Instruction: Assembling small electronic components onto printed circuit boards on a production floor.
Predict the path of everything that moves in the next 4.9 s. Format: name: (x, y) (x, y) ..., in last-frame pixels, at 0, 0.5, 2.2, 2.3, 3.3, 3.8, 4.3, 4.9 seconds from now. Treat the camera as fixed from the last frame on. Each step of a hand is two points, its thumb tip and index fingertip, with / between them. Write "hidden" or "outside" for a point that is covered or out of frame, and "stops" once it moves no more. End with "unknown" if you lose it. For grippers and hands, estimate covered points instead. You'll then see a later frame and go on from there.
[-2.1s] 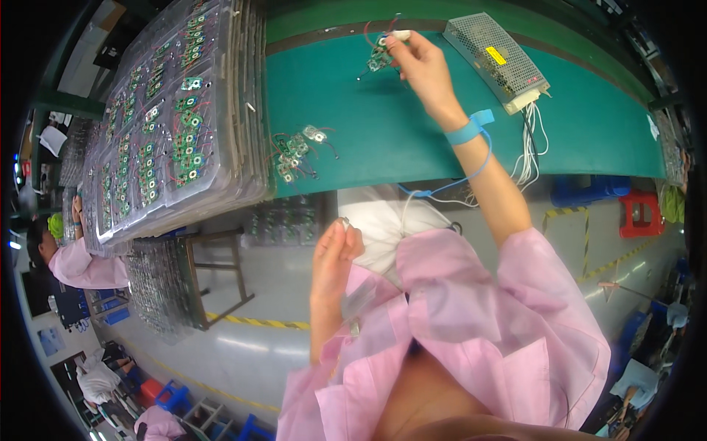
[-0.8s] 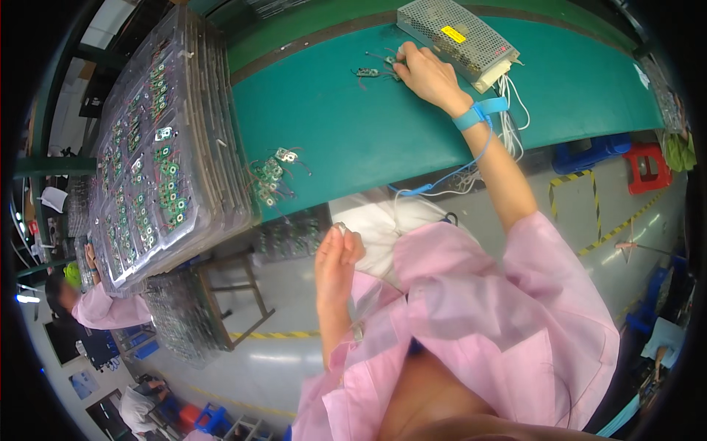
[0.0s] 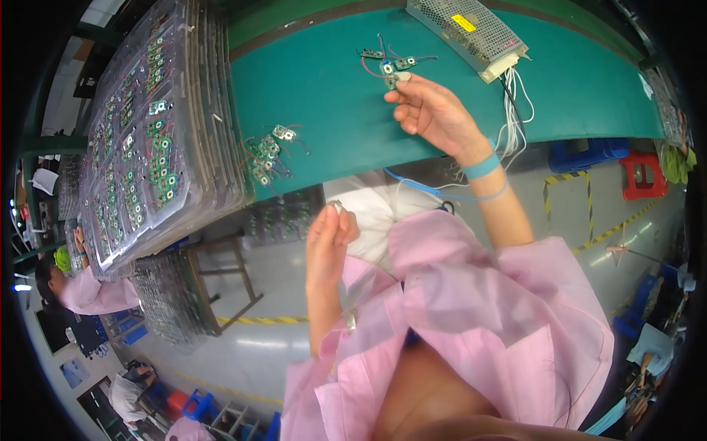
white test cable with plug: (336, 206) (340, 190) (342, 187) (340, 186) (341, 214) (346, 222) (343, 209) (341, 218)
small green circuit board with wires: (389, 74) (378, 117) (345, 174) (344, 173) (360, 209) (366, 222) (353, 204) (367, 209)
left hand: (329, 204)/(342, 226) (333, 191)/(346, 211) (336, 192)/(352, 199) (332, 192)/(351, 200) (332, 212)/(349, 239) (344, 220)/(357, 230) (328, 208)/(345, 225) (329, 215)/(341, 238)
right hand: (408, 84)/(397, 88) (386, 126)/(371, 124) (358, 168)/(341, 189) (359, 167)/(345, 191) (374, 164)/(372, 229) (367, 199)/(385, 245) (361, 193)/(383, 223) (368, 182)/(383, 223)

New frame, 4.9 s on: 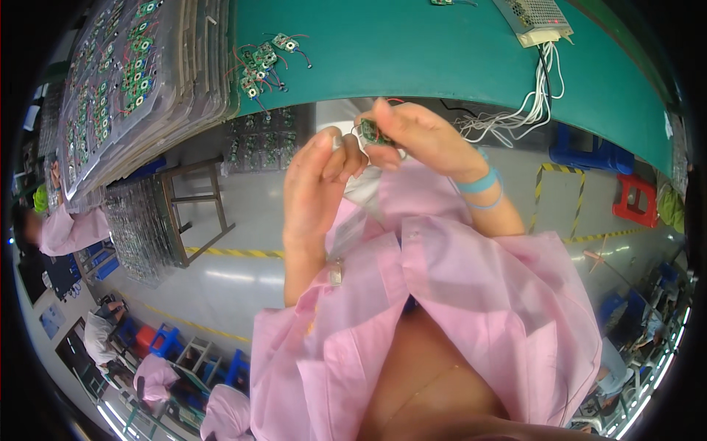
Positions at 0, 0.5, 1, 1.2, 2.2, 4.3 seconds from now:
small green circuit board with wires: (372, 132) (363, 140) (363, 139) (363, 140) (358, 137) (306, 32)
small green circuit board with wires: (442, 2) hidden hidden hidden hidden (430, 13)
left hand: (323, 135)/(334, 164) (324, 137)/(355, 138) (329, 137)/(356, 129) (328, 139)/(354, 135) (327, 135)/(348, 149) unknown
right hand: (381, 100)/(388, 154) (366, 121)/(373, 164) (362, 125)/(371, 164) (361, 122)/(378, 167) (353, 124)/(372, 168) (435, 17)/(445, 3)

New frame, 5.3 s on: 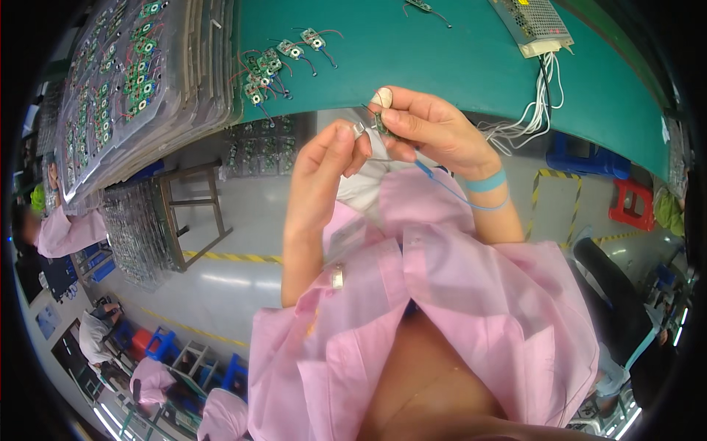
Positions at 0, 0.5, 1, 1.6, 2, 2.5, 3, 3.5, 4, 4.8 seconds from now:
white test cable with plug: (359, 129) (363, 137) (359, 138) (346, 144) (340, 151) (325, 178) (286, 116) (277, 112) (336, 132) (343, 120)
small green circuit board with wires: (380, 122) (378, 137) (370, 142) (359, 138) (353, 143) (327, 170) (348, 11) (336, 30) stops
small green circuit board with wires: (420, 4) (420, 4) (420, 4) (420, 4) (420, 4) (420, 4) (420, 4) outside (411, 11) (407, 44)
left hand: (347, 129)/(363, 148) (349, 136)/(363, 161) (348, 138)/(358, 161) (328, 142)/(358, 138) (315, 152)/(352, 134) (293, 164)/(318, 173) (284, 124)/(288, 130) (286, 119)/(293, 127) (334, 138)/(343, 151) (333, 121)/(346, 147)
right hand: (388, 120)/(365, 115) (383, 130)/(364, 126) (374, 140)/(373, 156) (371, 137)/(377, 174) (365, 140)/(373, 181) (362, 144)/(363, 188) (352, 20)/(371, 20) (410, 6)/(425, 2) (417, 15)/(428, 12) (409, 51)/(399, 53)

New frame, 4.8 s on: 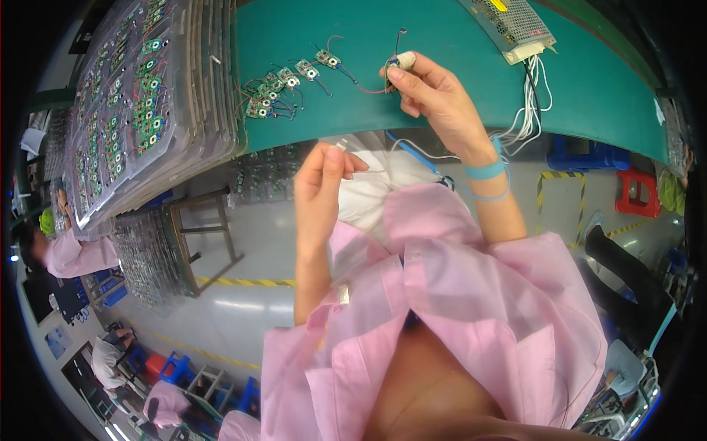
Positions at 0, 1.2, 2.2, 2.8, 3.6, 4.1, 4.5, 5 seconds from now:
white test cable with plug: (341, 146) hidden (337, 142) (330, 156) (323, 112) (414, 35) stops
small green circuit board with wires: (307, 69) (307, 69) (307, 69) (307, 69) (307, 69) (307, 69) (302, 69) (321, 61)
small green circuit board with wires: (392, 69) (364, 134) (356, 136) (447, 34) (357, 123) (367, 29) (397, 11) (338, 43)
right hand: (397, 74)/(388, 77) (371, 116)/(361, 130) (369, 110)/(368, 158) (459, 36)/(473, 62) (371, 130)/(369, 140) (376, 37)/(383, 45) (400, 22)/(409, 19) (341, 55)/(358, 51)

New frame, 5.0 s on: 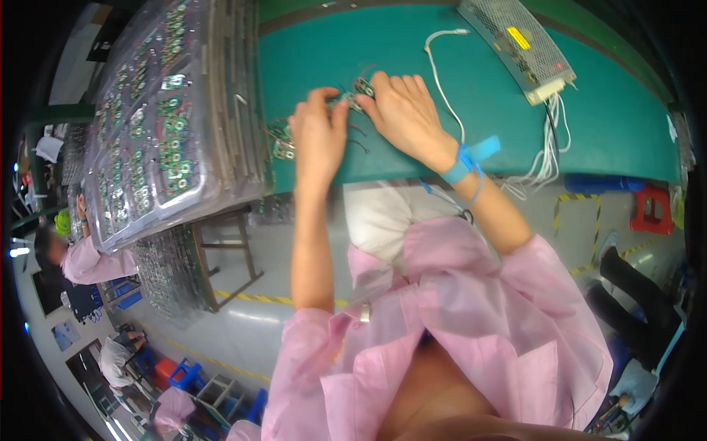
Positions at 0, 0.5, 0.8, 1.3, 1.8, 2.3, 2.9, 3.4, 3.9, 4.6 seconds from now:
small green circuit board with wires: (347, 101) (339, 99) (362, 94) (359, 88) (360, 103) (354, 105) (349, 131) (169, 51) outside outside
small green circuit board with wires: (360, 99) (360, 94) (370, 80) (367, 78) (365, 90) (360, 96) (358, 116) (182, 24) outside outside
small green circuit board with wires: (365, 87) (371, 76) (374, 71) (370, 71) (371, 77) (365, 86) (362, 101) (183, 4) outside outside
left hand: (347, 109)/(337, 100) (348, 96)/(341, 95) (357, 88)/(354, 84) (352, 86)/(349, 79) (353, 91)/(350, 84) (350, 96)/(350, 86) (359, 99)/(353, 98) (170, 9)/(175, 9) outside outside
right hand: (367, 96)/(383, 93) (376, 91)/(382, 92) (378, 83)/(380, 86) (377, 87)/(378, 90) (378, 90)/(381, 94) (377, 100)/(383, 96) (373, 112)/(379, 106) (381, 110)/(379, 114) (385, 121)/(380, 123) (391, 121)/(383, 126)

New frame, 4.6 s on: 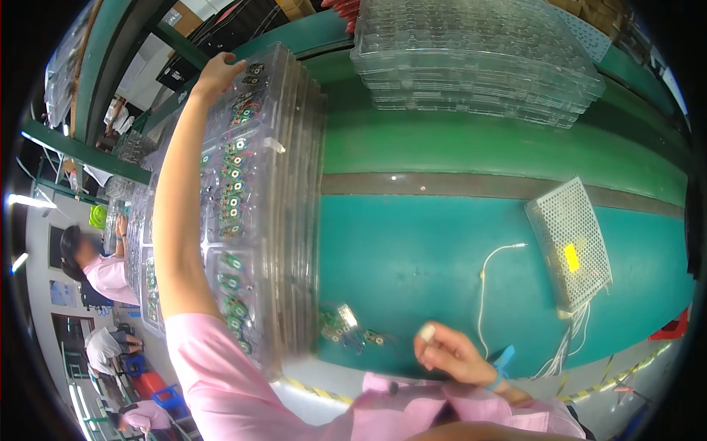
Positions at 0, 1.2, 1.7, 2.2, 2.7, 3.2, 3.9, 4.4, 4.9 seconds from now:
small green circuit board with wires: (374, 337) (376, 327) (408, 325) (360, 346) (373, 345) (368, 340) (374, 339) (300, 415) (181, 144)
small green circuit board with wires: hidden hidden (376, 306) (377, 310) (379, 315) (369, 327) (379, 324) (299, 405) (182, 135)
small green circuit board with wires: hidden hidden hidden (385, 303) (385, 303) (386, 302) (377, 315) (293, 394) (184, 125)
left hand: (242, 62)/(238, 64) (359, 350)/(348, 331) (389, 340)/(381, 320) (349, 342)/(352, 337) (364, 337)/(365, 329) (360, 334)/(363, 326) (368, 328)/(371, 317) (288, 403)/(280, 380) (187, 124)/(196, 123)
right hand: (425, 353)/(417, 353) (381, 328)/(385, 317) (413, 335)/(418, 323) (392, 320)/(395, 311) (393, 329)/(398, 320) (389, 306)/(391, 299) (393, 325)/(396, 323) (428, 308)/(427, 308) (422, 316)/(426, 314)

